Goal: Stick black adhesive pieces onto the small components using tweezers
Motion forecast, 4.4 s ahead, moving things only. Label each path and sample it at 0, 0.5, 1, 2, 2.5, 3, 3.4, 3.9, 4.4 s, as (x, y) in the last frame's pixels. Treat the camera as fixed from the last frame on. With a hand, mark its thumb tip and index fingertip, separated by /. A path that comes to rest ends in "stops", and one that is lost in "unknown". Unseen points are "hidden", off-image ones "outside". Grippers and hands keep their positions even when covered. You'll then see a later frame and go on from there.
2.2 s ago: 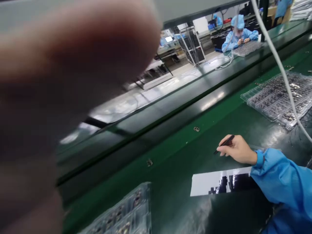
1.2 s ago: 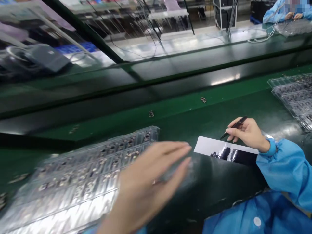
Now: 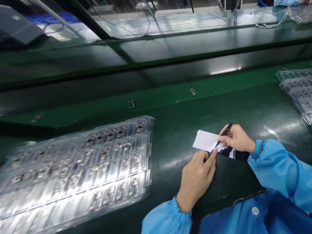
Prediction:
black tweezers: (224, 135) (224, 135) (225, 136) (228, 119) (247, 113) (243, 126) stops
small black and metal component: (193, 92) (193, 92) (193, 92) hidden hidden (239, 139) stops
left hand: (213, 161)/(216, 152) (213, 161)/(217, 151) (213, 161)/(217, 153) (172, 95)/(163, 99) unknown
right hand: (216, 140)/(220, 138) (216, 141)/(221, 137) (216, 141)/(221, 138) (216, 123)/(223, 125) (239, 113)/(238, 117) (239, 123)/(240, 127) (237, 125)/(239, 128) (235, 125)/(238, 128) (234, 127)/(237, 129)

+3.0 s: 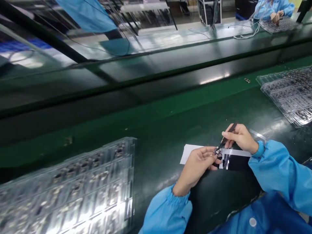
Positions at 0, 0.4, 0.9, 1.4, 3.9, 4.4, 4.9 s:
black tweezers: (228, 135) (227, 136) (226, 136) (226, 136) hidden (227, 130) (244, 136)
small black and metal component: (217, 152) (216, 151) (217, 149) (219, 149) hidden (140, 118) (140, 118)

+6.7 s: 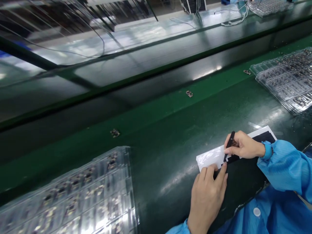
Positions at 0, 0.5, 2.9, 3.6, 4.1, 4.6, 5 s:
black tweezers: (229, 145) (231, 145) (240, 114) (233, 122) (231, 119) (232, 120) (232, 124)
small black and metal component: (189, 94) (189, 94) (247, 131) (215, 132) (219, 133) (223, 133) (226, 133)
left hand: (223, 175)/(225, 164) (222, 175)/(226, 164) (220, 141)/(215, 141) (210, 142)/(205, 137) unknown
right hand: (223, 153)/(226, 149) (223, 155)/(227, 149) (230, 117)/(233, 119) (226, 122)/(227, 125) (226, 120)/(224, 124) (226, 122)/(226, 125) (226, 124)/(228, 125)

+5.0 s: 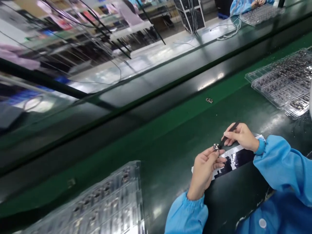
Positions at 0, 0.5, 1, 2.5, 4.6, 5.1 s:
black tweezers: (229, 134) (229, 134) (229, 134) (237, 130) (243, 147) (246, 147)
small black and metal component: (216, 148) (217, 148) (218, 147) (178, 138) (148, 136) (148, 136)
left hand: (222, 151)/(221, 147) (222, 151)/(223, 148) (222, 150)/(223, 147) (191, 135)/(192, 139) (195, 184)/(197, 174) (221, 200)/(226, 195)
right hand: (223, 134)/(226, 134) (221, 136)/(224, 136) (220, 137)/(224, 136) (230, 136)/(228, 133) (233, 158)/(232, 154) (237, 155)/(236, 152)

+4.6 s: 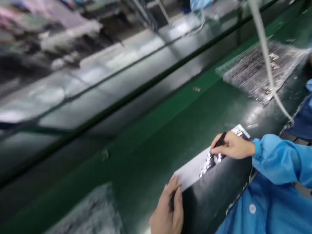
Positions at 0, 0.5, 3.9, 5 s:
black tweezers: (218, 144) (220, 143) (194, 138) (189, 145)
left hand: (177, 198)/(178, 186) (206, 204)/(210, 197) unknown
right hand: (208, 158)/(210, 154) (212, 154)/(213, 151) (181, 146)/(191, 147) (178, 152)/(188, 148)

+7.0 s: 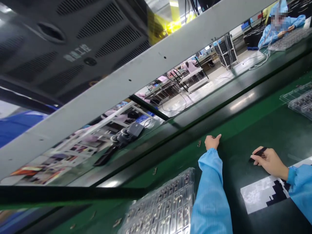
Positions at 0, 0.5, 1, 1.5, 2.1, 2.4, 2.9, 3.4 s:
black tweezers: (258, 153) (256, 154) (264, 149) (270, 177) (270, 178) (270, 171) (271, 160) (269, 163)
left hand: (216, 136)/(214, 137) (209, 138)/(206, 138) (250, 204)/(252, 202) (277, 231)/(281, 233) (277, 231)/outside (275, 232)/outside (264, 182)/(263, 177) (265, 185)/(267, 181)
right hand: (251, 156)/(252, 156) (250, 156)/(251, 156) (255, 153)/(258, 150) (265, 187)/(267, 180) (264, 190)/(268, 185) (262, 176)/(267, 174) (265, 161)/(268, 162) (260, 167)/(265, 166)

